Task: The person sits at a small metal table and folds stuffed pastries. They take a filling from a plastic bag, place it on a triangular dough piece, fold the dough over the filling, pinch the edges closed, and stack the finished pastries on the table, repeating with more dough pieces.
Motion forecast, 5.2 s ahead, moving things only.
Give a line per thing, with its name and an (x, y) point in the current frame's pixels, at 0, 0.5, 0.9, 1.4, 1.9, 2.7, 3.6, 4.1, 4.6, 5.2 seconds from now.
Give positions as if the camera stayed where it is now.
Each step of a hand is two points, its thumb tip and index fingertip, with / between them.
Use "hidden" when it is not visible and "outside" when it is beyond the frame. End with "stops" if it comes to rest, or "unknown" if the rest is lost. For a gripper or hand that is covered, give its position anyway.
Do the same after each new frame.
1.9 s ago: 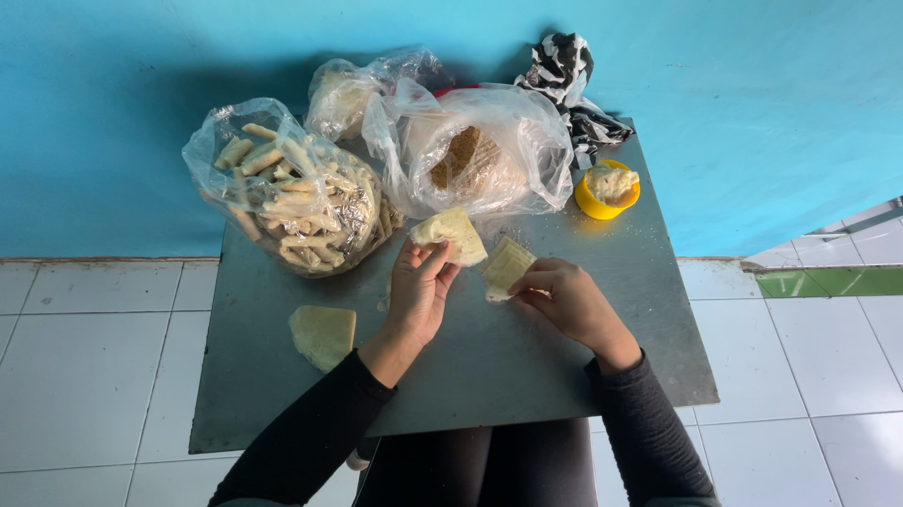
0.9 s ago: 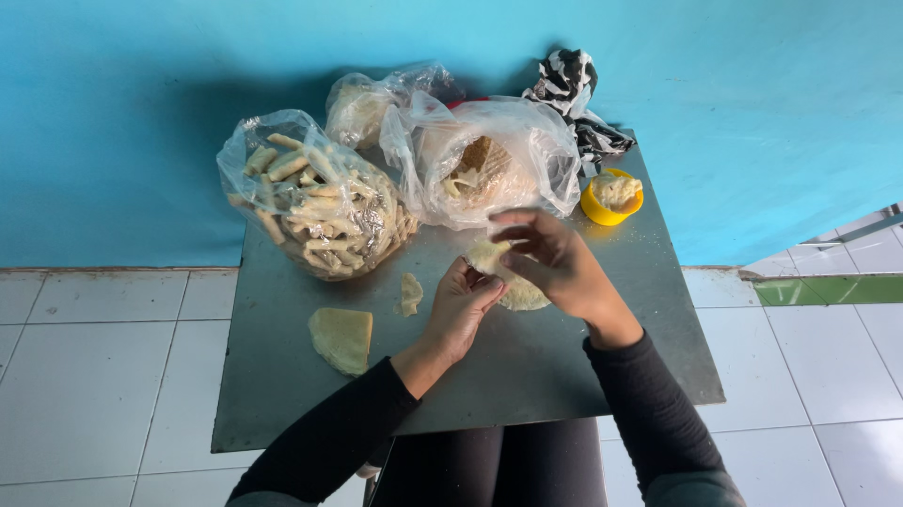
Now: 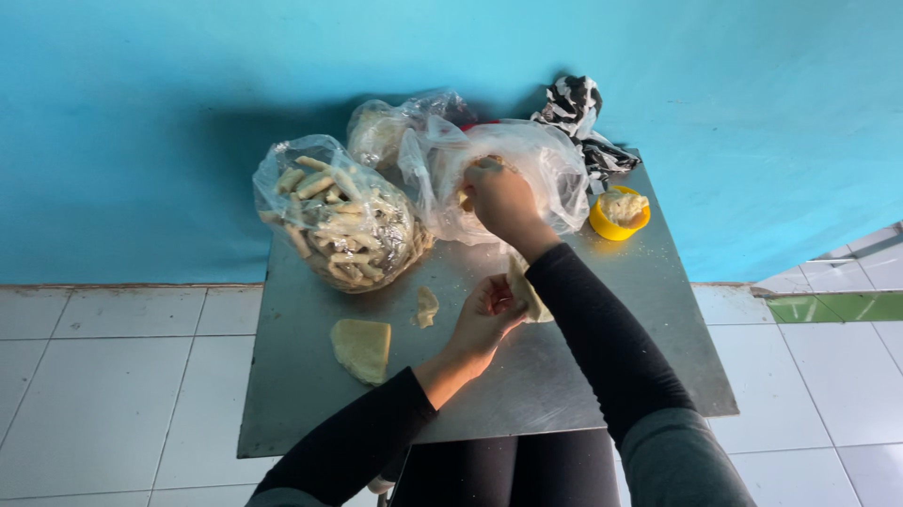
thin triangular dough wrapper: (521, 284) (507, 267) (517, 282) (524, 277) (526, 278) (472, 261) (519, 290) (518, 279) (504, 279) (488, 272)
thin triangular dough wrapper: hidden hidden hidden hidden hidden hidden hidden (550, 273) (554, 280) (577, 291)
small oblong dough scrap: (464, 199) (429, 270) stops
left hand: (527, 301)/(522, 280) (510, 286)/(504, 269) (508, 289)/(510, 273) (517, 297)/(519, 288) (514, 294)/(519, 288) (451, 267)/(457, 263) (518, 302)/(520, 303) (497, 281)/(505, 282) (504, 281)/(503, 275) (480, 275)/(479, 271)
right hand: (461, 184)/(460, 180) (505, 269)/(514, 244) (538, 289)/(530, 282) (530, 289)/(532, 281) (535, 292)/(534, 286) (546, 324)/(537, 310) (526, 315)/(531, 298) (571, 277)/(556, 275) (569, 280)/(557, 266) (600, 282)/(580, 276)

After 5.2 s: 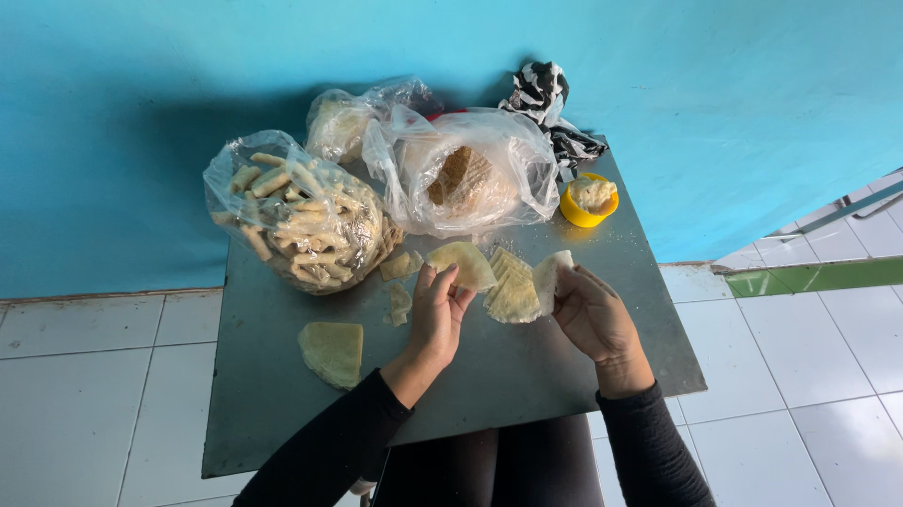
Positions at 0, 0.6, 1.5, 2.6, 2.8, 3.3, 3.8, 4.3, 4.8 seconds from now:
thin triangular dough wrapper: (461, 263) (460, 266) (461, 269) (491, 271) (499, 271) (497, 279) (474, 276) (465, 272) (487, 288)
thin triangular dough wrapper: (550, 279) (515, 296) (514, 296) hidden hidden hidden hidden hidden hidden
thin triangular dough wrapper: hidden hidden hidden hidden hidden hidden (539, 264) (517, 311) (515, 320)
left hand: (454, 267)/(452, 263) (453, 273)/(450, 265) (454, 275)/(450, 268) (496, 293)/(497, 278) (497, 293)/(498, 275) (491, 285)/(493, 279) (453, 268)/(457, 266) (462, 267)/(448, 260) (482, 284)/(473, 269)
right hand: (572, 269)/(553, 263) (519, 322)/(512, 311) (515, 323)/(508, 312) (502, 302)/(512, 280) (513, 289)/(517, 274) (521, 287)/(511, 281) (558, 264)/(550, 255) (528, 341)/(515, 322) (521, 336)/(524, 305)

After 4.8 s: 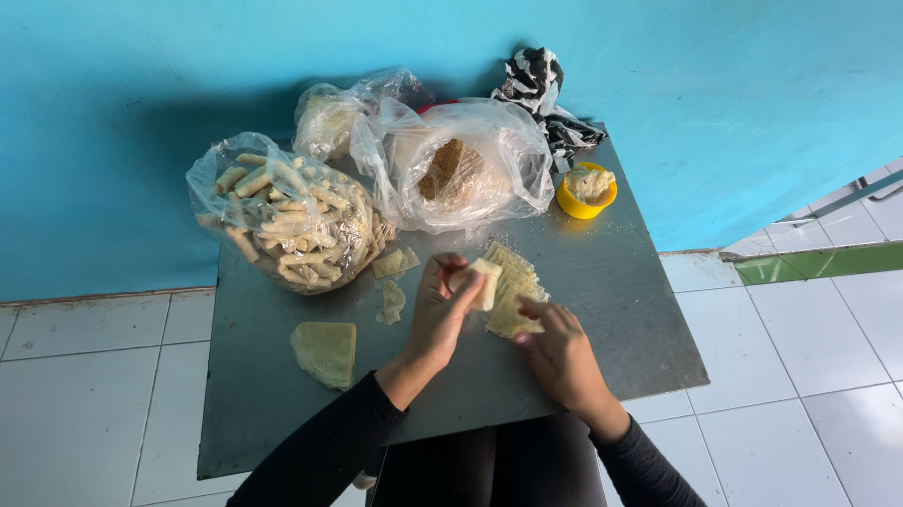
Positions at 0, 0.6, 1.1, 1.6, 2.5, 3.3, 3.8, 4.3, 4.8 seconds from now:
thin triangular dough wrapper: (483, 283) (520, 319) (518, 322) (526, 320) stops
left hand: (480, 278)/(471, 263) (512, 327)/(503, 307) (507, 329)/(498, 309) (508, 316)/(494, 295) (524, 364)/(518, 319) (522, 372)/(513, 316) (523, 373)/(513, 319) (523, 377)/(502, 319) (522, 378)/(504, 325)
right hand: (520, 330)/(523, 299) (534, 303)/(535, 294) (526, 308)/(533, 294) (581, 218)/(599, 166) (566, 289)/(534, 286) (596, 231)/(587, 181) (585, 212)/(580, 197) (547, 288)/(512, 281) (564, 302)/(517, 291)

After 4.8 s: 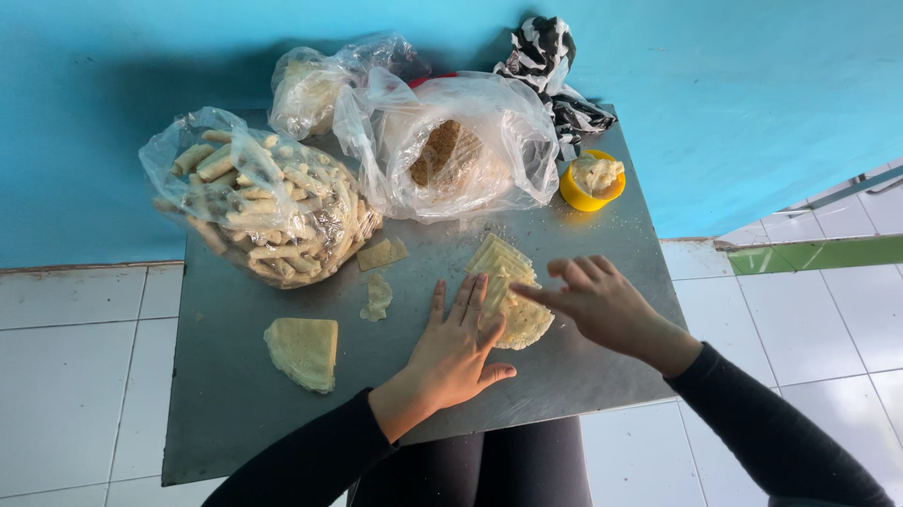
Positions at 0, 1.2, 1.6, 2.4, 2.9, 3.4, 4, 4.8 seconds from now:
thin triangular dough wrapper: (522, 320) (522, 320) (522, 320) (522, 320) (522, 320) (550, 277) (429, 305) (443, 316)
small ragged dough scrap: (375, 297) (375, 297) (375, 297) (375, 297) (375, 297) (375, 297) (383, 288) (426, 298)
left hand: (512, 371)/(496, 315) (513, 372)/(516, 321) (515, 371)/(517, 320) (501, 337)/(492, 307) (489, 316)/(489, 311) (496, 317)/(491, 316) (393, 296)/(387, 295) (423, 304)/(417, 285)
right hand: (560, 295)/(512, 282) (537, 251)/(485, 241) (536, 251)/(480, 250) (583, 303)/(540, 275) (522, 347)/(528, 319) (571, 266)/(569, 262) (428, 327)/(443, 299) (449, 280)/(446, 265)

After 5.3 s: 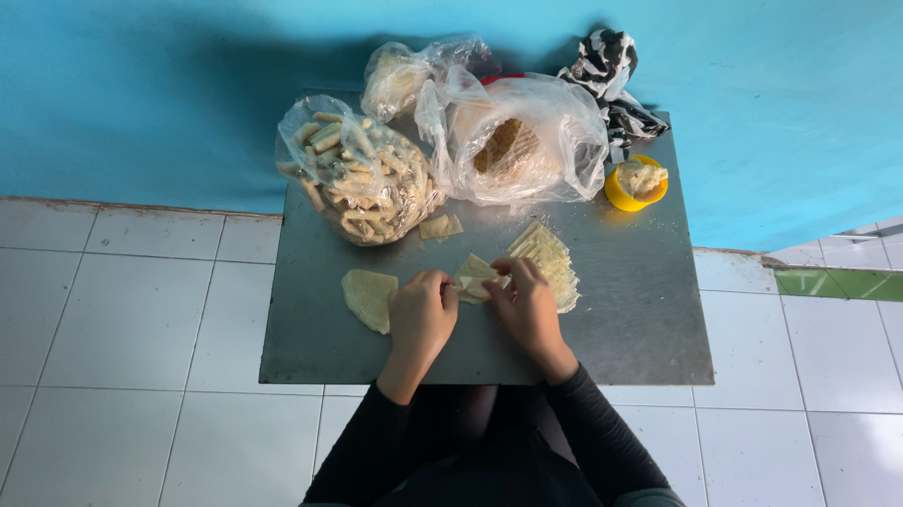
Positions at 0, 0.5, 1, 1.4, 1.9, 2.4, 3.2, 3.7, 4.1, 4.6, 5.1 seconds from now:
pinch of brown filling: hidden hidden hidden (531, 159) (487, 246) (474, 283) (474, 283) (484, 287) (484, 287) hidden hidden
left hand: (451, 287)/(449, 285) (466, 289)/(467, 267) (461, 289)/(446, 278) (460, 297)/(450, 294) (468, 289)/(444, 271) (447, 283)/(440, 268) (460, 281)/(458, 271) (470, 286)/(467, 280) (472, 291)/(470, 284) (474, 293)/(471, 288) (476, 289)/(463, 285)
right hand: (489, 286)/(497, 266) (492, 191)/(487, 166) (526, 136)/(525, 135) (541, 135)/(527, 140) (560, 230)/(545, 231) (531, 267)/(523, 268) (579, 184)/(567, 183) (506, 282)/(508, 271) (505, 281)/(508, 274) (488, 300)/(481, 281) (477, 278)/(478, 271)

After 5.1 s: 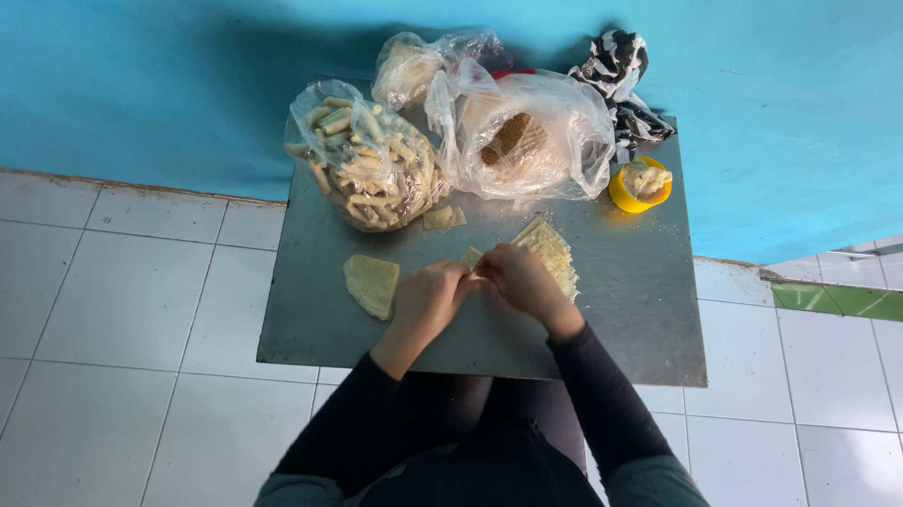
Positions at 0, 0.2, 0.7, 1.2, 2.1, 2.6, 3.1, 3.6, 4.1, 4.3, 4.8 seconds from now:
clear plastic bag of rolled pastries: (367, 159) (367, 159) (367, 159) (367, 159) (367, 159) (377, 157) (388, 117) (385, 97) (372, 119) stops
thin triangular dough wrapper: (474, 269) (476, 273) (475, 261) (473, 261) (468, 232) hidden hidden hidden hidden hidden hidden
thin triangular dough wrapper: (549, 288) (549, 288) (549, 288) (549, 288) (549, 288) (549, 288) (549, 288) (549, 288) (549, 288) (553, 287) (564, 274)
left hand: (476, 284)/(463, 279) (471, 271)/(462, 263) (473, 264)/(464, 264) (471, 261)/(468, 258) (459, 219)/(447, 216) (344, 101)/(299, 118) outside/(314, 22) outside/(301, 13) (325, 158)/(286, 138) (497, 308)/(510, 285) (512, 288)/(519, 276)
right hand: (477, 273)/(479, 266) (477, 268)/(488, 259) (482, 266)/(486, 259) (479, 266)/(482, 255) (470, 222)/(482, 218) (429, 138)/(431, 131) (457, 41)/(441, 41) (436, 11)/(431, 9) (561, 245)/(568, 224) (534, 312)/(534, 294) (571, 265)/(568, 265)

